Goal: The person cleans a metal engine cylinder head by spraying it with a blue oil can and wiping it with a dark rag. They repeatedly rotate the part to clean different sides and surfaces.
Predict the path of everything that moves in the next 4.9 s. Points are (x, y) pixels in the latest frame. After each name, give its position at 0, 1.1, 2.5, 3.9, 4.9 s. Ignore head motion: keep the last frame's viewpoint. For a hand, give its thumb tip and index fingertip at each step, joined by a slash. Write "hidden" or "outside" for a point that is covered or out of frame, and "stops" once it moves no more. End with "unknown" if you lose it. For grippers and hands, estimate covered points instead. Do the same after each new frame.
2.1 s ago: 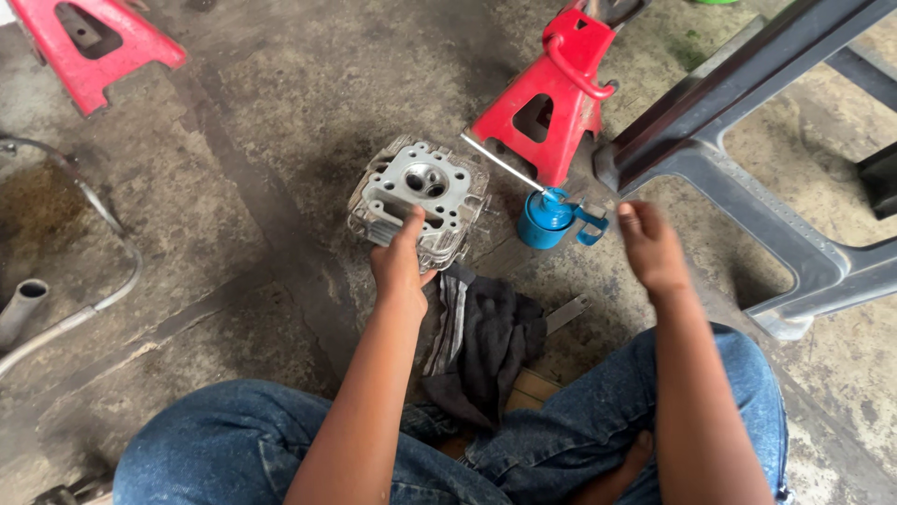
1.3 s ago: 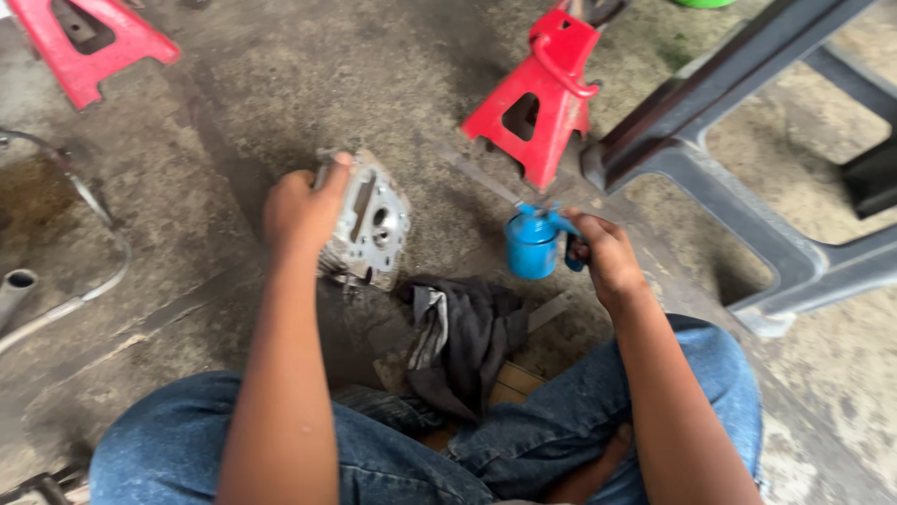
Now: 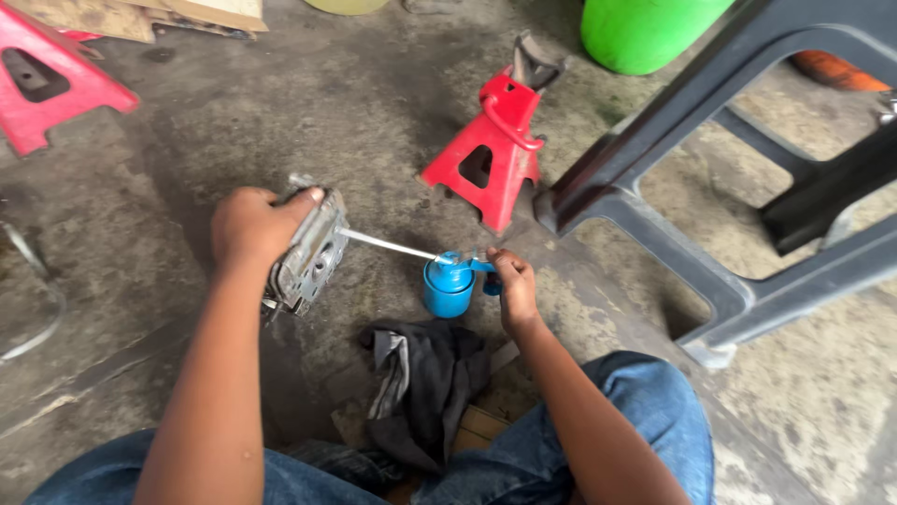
metal engine cylinder head: (308, 250) (300, 236) (304, 234) (306, 236) (302, 229)
blue oil can: (448, 285) (437, 274) (431, 270) stops
left hand: (322, 198)/(282, 221) (305, 181)/(280, 208) (310, 182)/(282, 210) (314, 184)/(285, 209) (278, 154)/(263, 197)
right hand: (495, 254)/(493, 271) (475, 246)/(485, 272) (463, 244)/(474, 269) stops

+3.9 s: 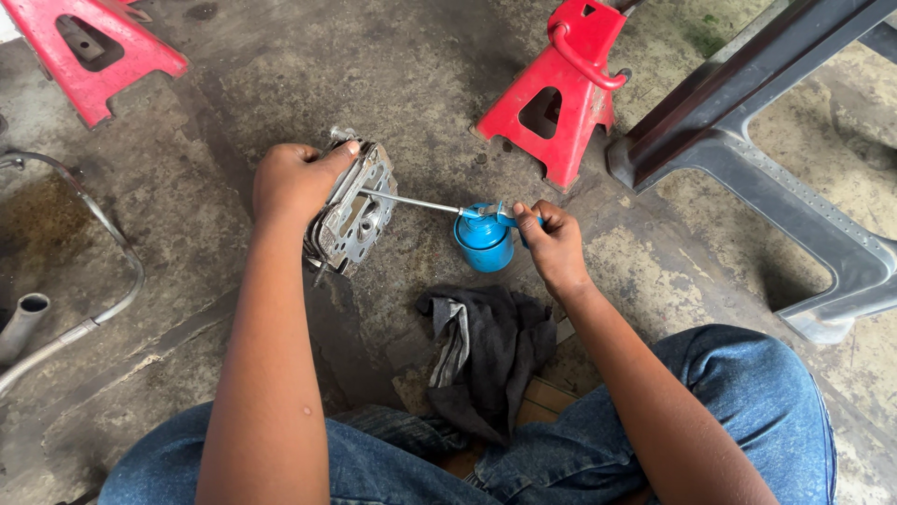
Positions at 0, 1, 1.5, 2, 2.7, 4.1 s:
metal engine cylinder head: (352, 206) (348, 198) (347, 199) (336, 198) stops
blue oil can: (485, 238) (486, 237) (491, 236) (534, 219) (535, 228) (535, 228)
dark rag with striped edge: (488, 356) (488, 356) (488, 356) (488, 356) (488, 356) (357, 264)
left hand: (356, 149)/(328, 177) (316, 116)/(305, 165) (281, 104)/(296, 156) (272, 113)/(281, 150) (282, 130)/(273, 160) (315, 140)/(290, 156)
right hand: (518, 209)/(534, 236) (519, 209)/(532, 234) (523, 206)/(534, 232) (591, 196)/(584, 221) (381, 277)/(393, 223) (361, 227)/(357, 198)

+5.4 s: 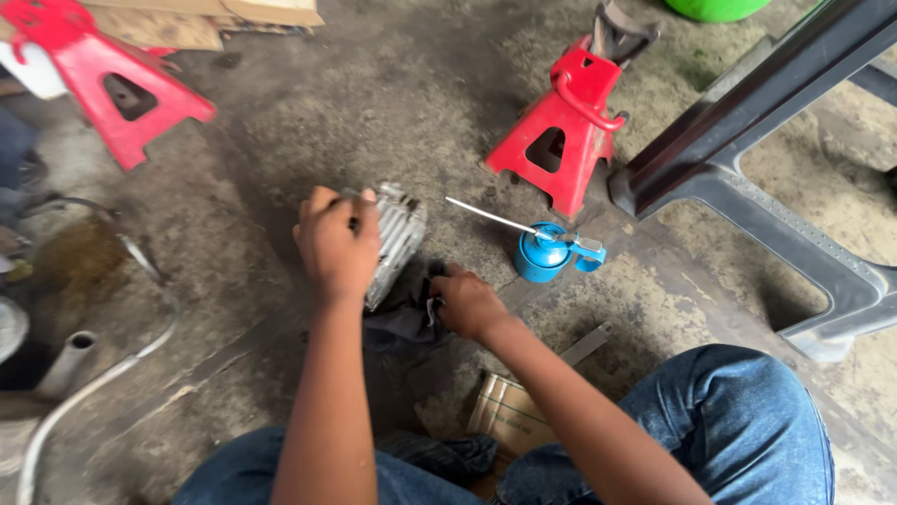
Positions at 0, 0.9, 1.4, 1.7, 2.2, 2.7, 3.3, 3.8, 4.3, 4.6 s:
left hand: (367, 195)/(356, 222) (360, 192)/(356, 203) (358, 190)/(356, 201) (357, 192)/(356, 204) (356, 193)/(355, 204) (361, 193)/(355, 214) (365, 193)/(351, 222) (374, 190)/(351, 213) (387, 199)/(350, 206) (385, 200)/(351, 205)
right hand: (444, 308)/(433, 295) (403, 295)/(403, 273) (418, 296)/(398, 276) (424, 280)/(414, 247) (433, 257)/(424, 230) (422, 292)/(401, 265) (415, 263)/(413, 248) (416, 300)/(400, 276) (414, 307)/(401, 286) (428, 284)/(413, 259)

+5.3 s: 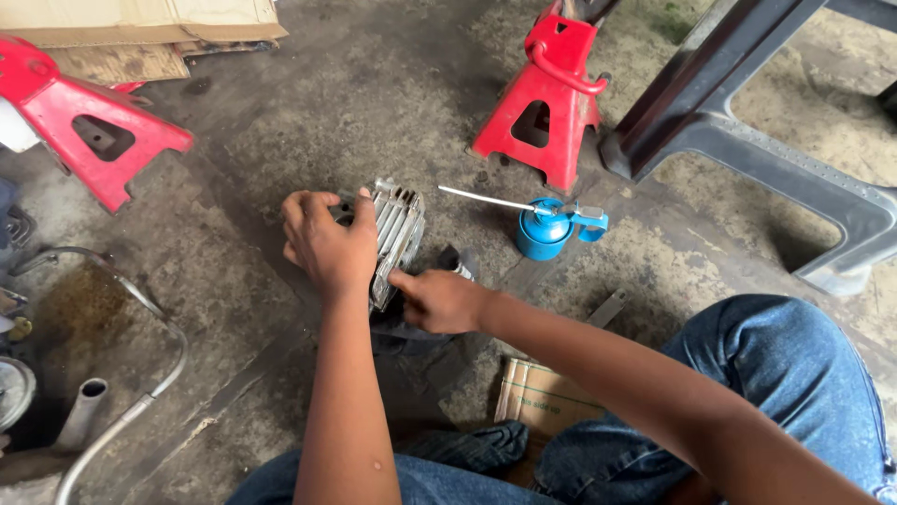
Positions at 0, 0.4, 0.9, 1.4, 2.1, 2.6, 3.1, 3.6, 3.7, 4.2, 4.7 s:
left hand: (365, 198)/(338, 203) (367, 202)/(345, 210) (364, 201)/(344, 212) (367, 196)/(350, 208) (363, 201)/(328, 202) (364, 203)/(319, 194) (364, 204)/(330, 200) (369, 207)/(338, 206) (362, 198)/(329, 196) (364, 200)/(332, 200) (364, 204)/(323, 196)
right hand: (413, 314)/(395, 285) (415, 250)/(426, 265) (424, 299)/(398, 272) (426, 310)/(402, 279) (428, 270)/(421, 232) (429, 256)/(419, 233) (441, 253)/(417, 224) (443, 246)/(425, 220) (437, 284)/(404, 260) (426, 306)/(405, 279) (429, 300)/(407, 282)

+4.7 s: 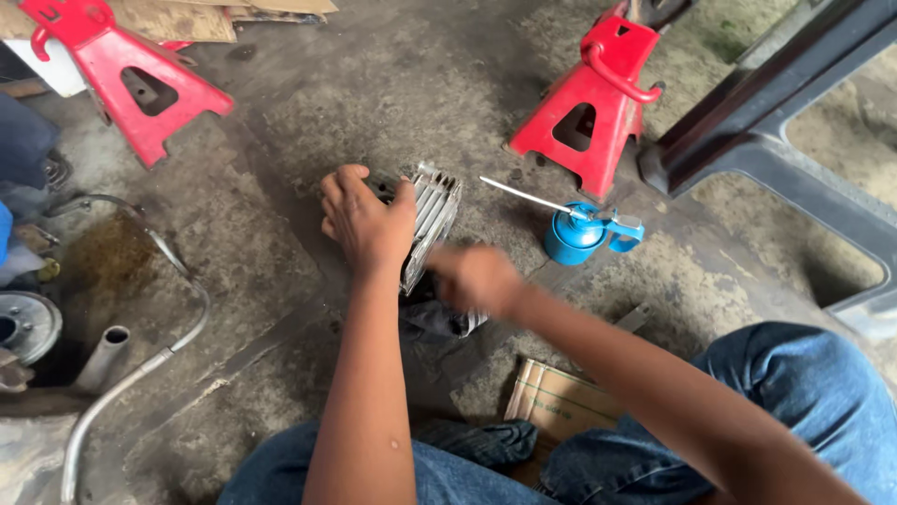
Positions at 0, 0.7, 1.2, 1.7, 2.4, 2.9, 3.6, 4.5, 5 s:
metal engine cylinder head: (426, 223) (415, 222) (408, 216) (406, 215) (403, 212) (395, 215) stops
blue oil can: (575, 234) (575, 234) (575, 234) (575, 234) (575, 234) (570, 230) (509, 263) stops
dark rag with striped edge: (442, 314) (442, 314) (428, 294) (438, 289) (444, 295) stops
left hand: (403, 183)/(362, 171) (392, 179)/(353, 163) (381, 175)/(346, 159) (373, 169)/(338, 155) (364, 162)/(336, 153) (345, 150)/(343, 173) (327, 154)/(329, 168) (335, 155)/(333, 175) (341, 156)/(336, 179)
right hand: (452, 286)/(433, 266) (617, 235)/(553, 203) (463, 304)/(457, 296) (486, 297)/(465, 270) (543, 274)/(520, 230) (621, 223)/(617, 245) (548, 246)/(553, 273) stops

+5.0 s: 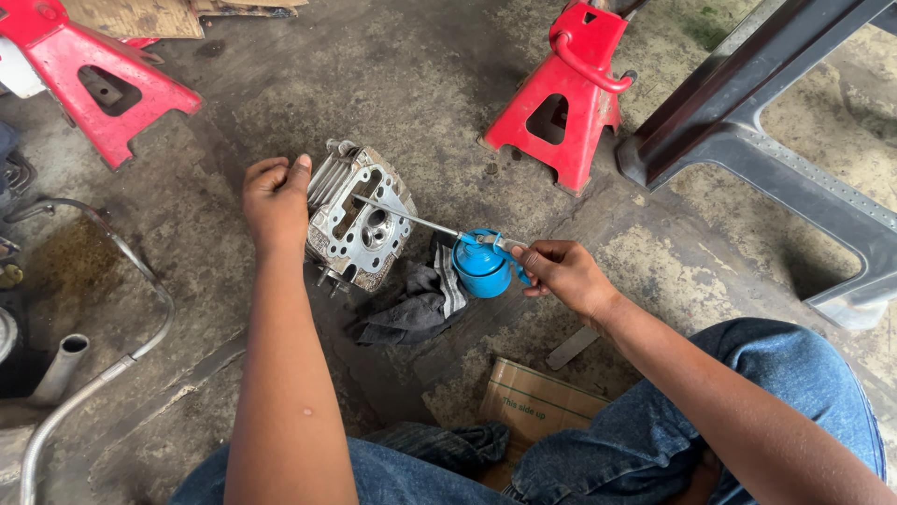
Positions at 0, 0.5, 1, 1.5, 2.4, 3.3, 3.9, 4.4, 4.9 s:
metal engine cylinder head: (359, 216) (358, 215) (358, 216) (375, 221) (387, 221) (388, 226) (391, 218) stops
blue oil can: (482, 264) (482, 263) (531, 234) (549, 217) stops
left hand: (305, 160)/(301, 184) (305, 159)/(302, 182) (300, 158)/(298, 176) (336, 176)/(323, 192) (368, 186)/(350, 202) stops
right hand: (516, 248)/(527, 278) (515, 247)/(522, 274) (582, 216)/(569, 224) (453, 272)/(421, 223) (405, 293)/(391, 266) (426, 250)/(422, 228) (421, 282)/(403, 257) (431, 274)/(403, 251) (424, 256)/(417, 249)

